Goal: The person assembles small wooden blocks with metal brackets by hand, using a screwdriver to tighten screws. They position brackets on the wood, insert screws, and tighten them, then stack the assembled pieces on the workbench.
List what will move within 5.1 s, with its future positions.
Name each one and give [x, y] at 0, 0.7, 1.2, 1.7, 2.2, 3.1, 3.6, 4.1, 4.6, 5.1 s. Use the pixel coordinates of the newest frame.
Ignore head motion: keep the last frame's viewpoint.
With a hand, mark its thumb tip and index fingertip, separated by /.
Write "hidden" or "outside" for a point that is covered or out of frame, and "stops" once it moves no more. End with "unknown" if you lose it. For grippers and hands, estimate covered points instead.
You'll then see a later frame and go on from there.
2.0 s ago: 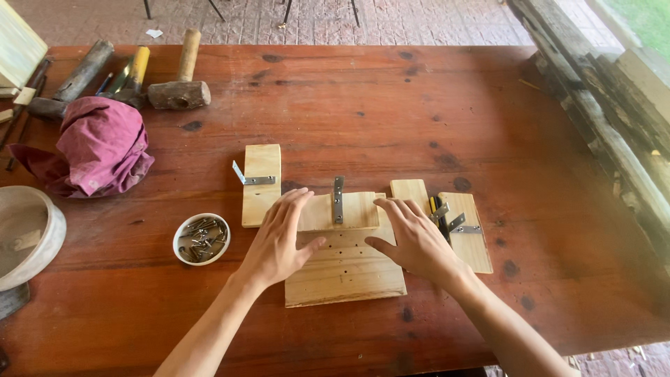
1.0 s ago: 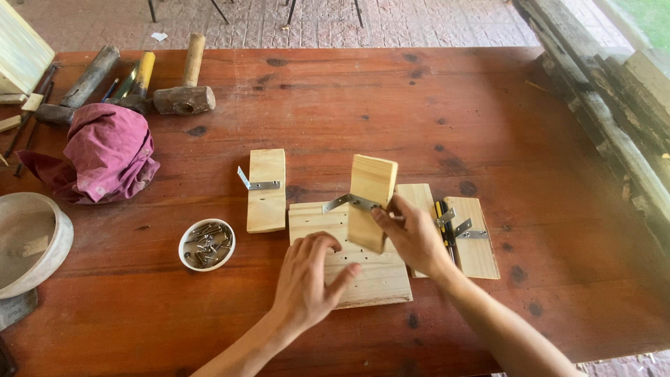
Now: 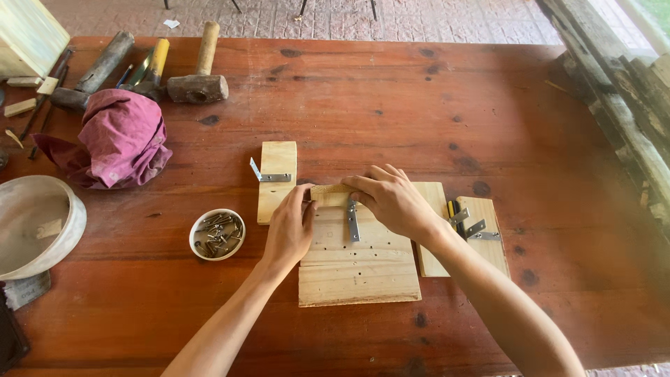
left hand: [315, 206]/[313, 188] [315, 204]/[313, 187] [312, 211]/[303, 203] [349, 249]/[351, 229] [350, 252]/[352, 230] [348, 256]/[351, 228] [241, 242]/[244, 231] [235, 230]/[231, 227] [344, 236]/[346, 235] [354, 226]/[357, 221]
right hand: [350, 194]/[347, 187] [367, 252]/[361, 239] [368, 259]/[358, 241] [371, 255]/[361, 241] [371, 256]/[360, 242] [367, 254]/[358, 239] [305, 272]/[295, 256] [271, 263]/[264, 246] [357, 240]/[352, 226] [361, 231]/[356, 219]

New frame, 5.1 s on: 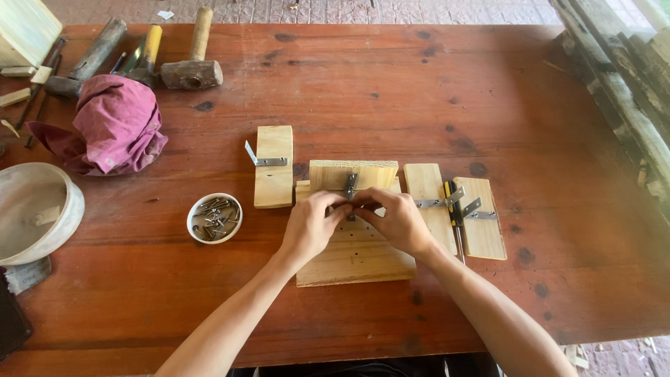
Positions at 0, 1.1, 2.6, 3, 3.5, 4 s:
black and yellow screwdriver: [454, 213] [454, 213] [454, 213] [460, 220] [464, 213] [379, 164]
left hand: [349, 207]/[351, 202] [343, 222]/[344, 207] stops
right hand: [356, 211]/[350, 200] [357, 215]/[354, 209] [448, 221]/[462, 218] [450, 222]/[466, 230] [459, 237]/[454, 198] [362, 178]/[365, 186]

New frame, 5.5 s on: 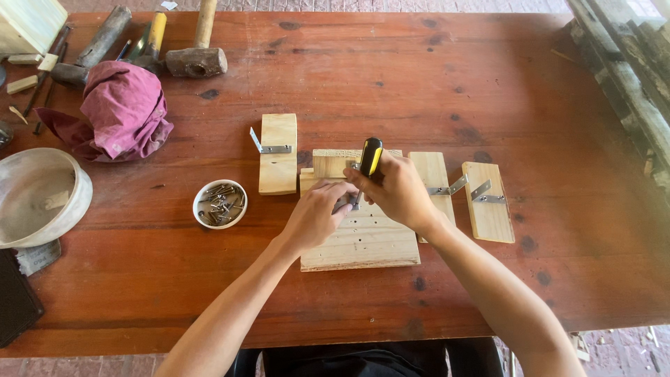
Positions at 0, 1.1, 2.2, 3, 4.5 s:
black and yellow screwdriver: [367, 168] [375, 159] [372, 163] [365, 160] [373, 153]
left hand: [349, 207]/[357, 192] [377, 141]/[400, 129] [389, 146]/[394, 137] [368, 132]/[386, 147] [384, 137]/[383, 87]
right hand: [348, 174]/[364, 182] [368, 179]/[374, 176] [348, 179]/[376, 169] [352, 183]/[372, 176] [362, 164]/[376, 152]

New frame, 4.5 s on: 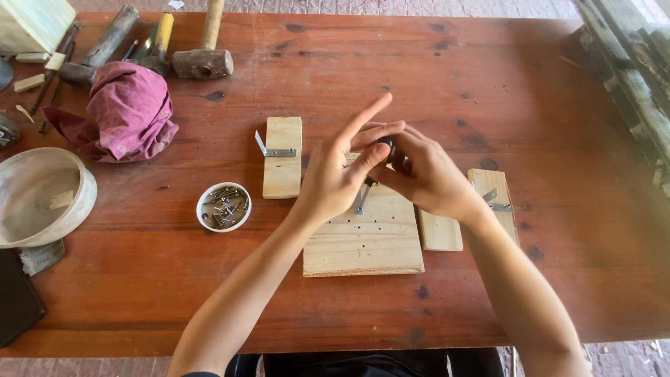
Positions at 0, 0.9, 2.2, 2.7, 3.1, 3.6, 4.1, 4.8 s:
black and yellow screwdriver: [379, 159] [366, 188] hidden [368, 190] [365, 195] [360, 201] [382, 187] [392, 195]
left hand: [391, 144]/[391, 93] [344, 215]/[348, 208] [344, 213]/[345, 211] [345, 212]/[349, 208] [345, 213]/[351, 207] [348, 215]/[354, 210] [346, 216]/[352, 208] [335, 205]/[332, 205]
right hand: [367, 169]/[382, 158] [361, 186]/[416, 182] [357, 185]/[370, 199] [373, 189]/[393, 177] [379, 174]/[382, 190] [375, 185]/[378, 186] [384, 188]/[408, 181] [392, 202]/[404, 202]

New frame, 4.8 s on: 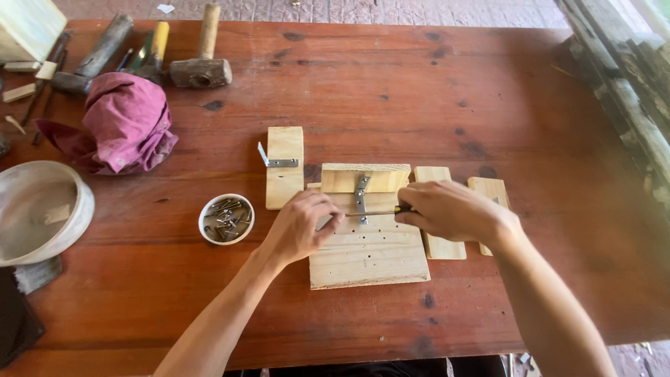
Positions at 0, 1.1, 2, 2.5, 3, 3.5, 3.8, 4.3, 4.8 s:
black and yellow screwdriver: [401, 209] [402, 216] [402, 216] [402, 216] [400, 214] [405, 210] [420, 196] [427, 176] [394, 162]
small metal screw: hidden hidden hidden [290, 222] [358, 200] stops
left hand: [342, 219]/[339, 218] [222, 214]/[229, 211] [229, 222]/[223, 221] [287, 232]/[290, 223] [354, 204]/[356, 195] [355, 203]/[361, 202] [355, 202]/[359, 198] [348, 204]/[360, 196] [360, 206]/[363, 196]
right hand: [401, 217]/[412, 216] [319, 238]/[317, 229] [289, 244]/[288, 235] [311, 238]/[308, 230] [397, 223]/[397, 203] [411, 220]/[407, 203] [416, 204]/[419, 182] [418, 180]/[423, 164] [383, 165]/[390, 146]

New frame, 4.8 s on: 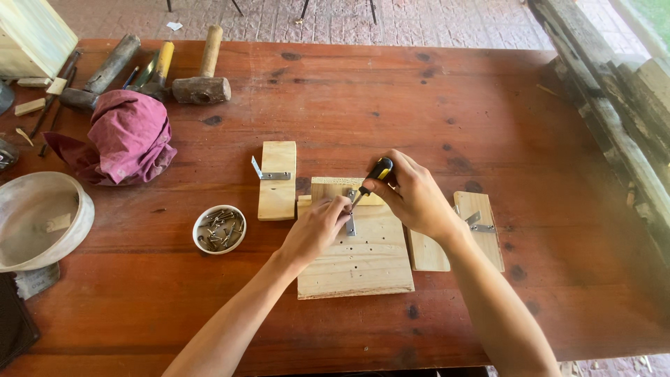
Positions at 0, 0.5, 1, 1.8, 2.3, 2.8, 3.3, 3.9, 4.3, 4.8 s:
left hand: [347, 219]/[350, 209] [347, 218]/[349, 211] [345, 223]/[342, 219] [381, 166]/[365, 153] [370, 163]/[384, 154] [384, 170]/[386, 162] [384, 174]/[377, 158] [373, 158]/[384, 157] [379, 164]/[390, 155] [384, 172]/[380, 161]
right hand: [364, 181]/[370, 164] [361, 181]/[371, 168] [349, 186]/[368, 191] [351, 189]/[371, 191] [360, 196]/[377, 198] [346, 195]/[370, 192] [349, 196]/[370, 194] [353, 203]/[379, 203] [351, 200]/[373, 196] [366, 187]/[379, 195]

